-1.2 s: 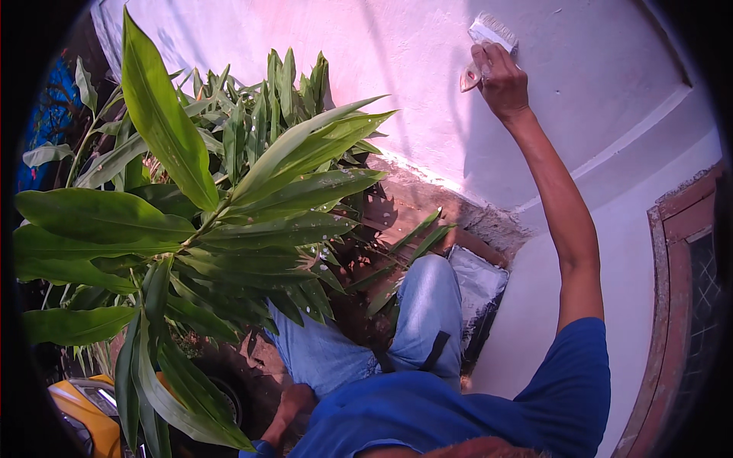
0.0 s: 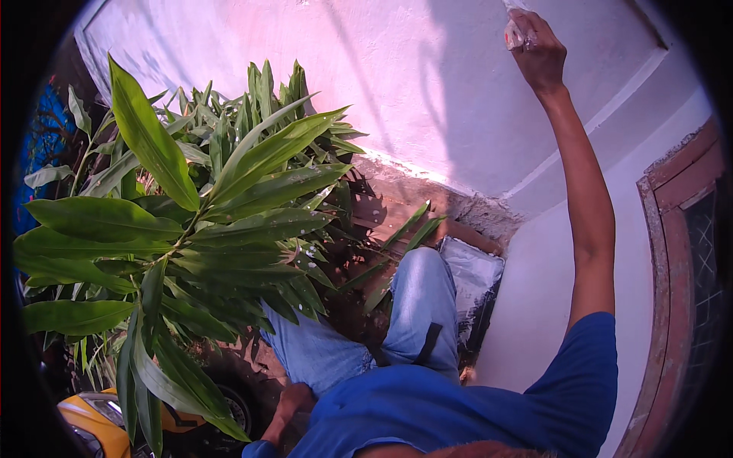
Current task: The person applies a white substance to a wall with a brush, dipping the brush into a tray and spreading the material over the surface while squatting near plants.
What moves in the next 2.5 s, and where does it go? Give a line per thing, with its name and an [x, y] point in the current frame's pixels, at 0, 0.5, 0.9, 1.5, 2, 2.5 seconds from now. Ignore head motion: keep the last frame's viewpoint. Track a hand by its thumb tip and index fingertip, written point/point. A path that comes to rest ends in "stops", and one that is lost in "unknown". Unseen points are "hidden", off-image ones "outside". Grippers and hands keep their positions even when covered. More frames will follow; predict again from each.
paint brush with white bristles: [517, 21] [398, 124] [370, 141] hidden hidden [312, 93]
left hand: [317, 406]/[305, 400] [316, 409]/[308, 405] [318, 416]/[311, 416] [317, 415]/[311, 414] [319, 415]/[314, 416] [324, 407]/[314, 403]
right hand: [510, 32]/[506, 15] [403, 122]/[396, 119] [370, 135]/[365, 128] [358, 52]/[355, 47] [340, 89]/[334, 87] [319, 80]/[318, 80]

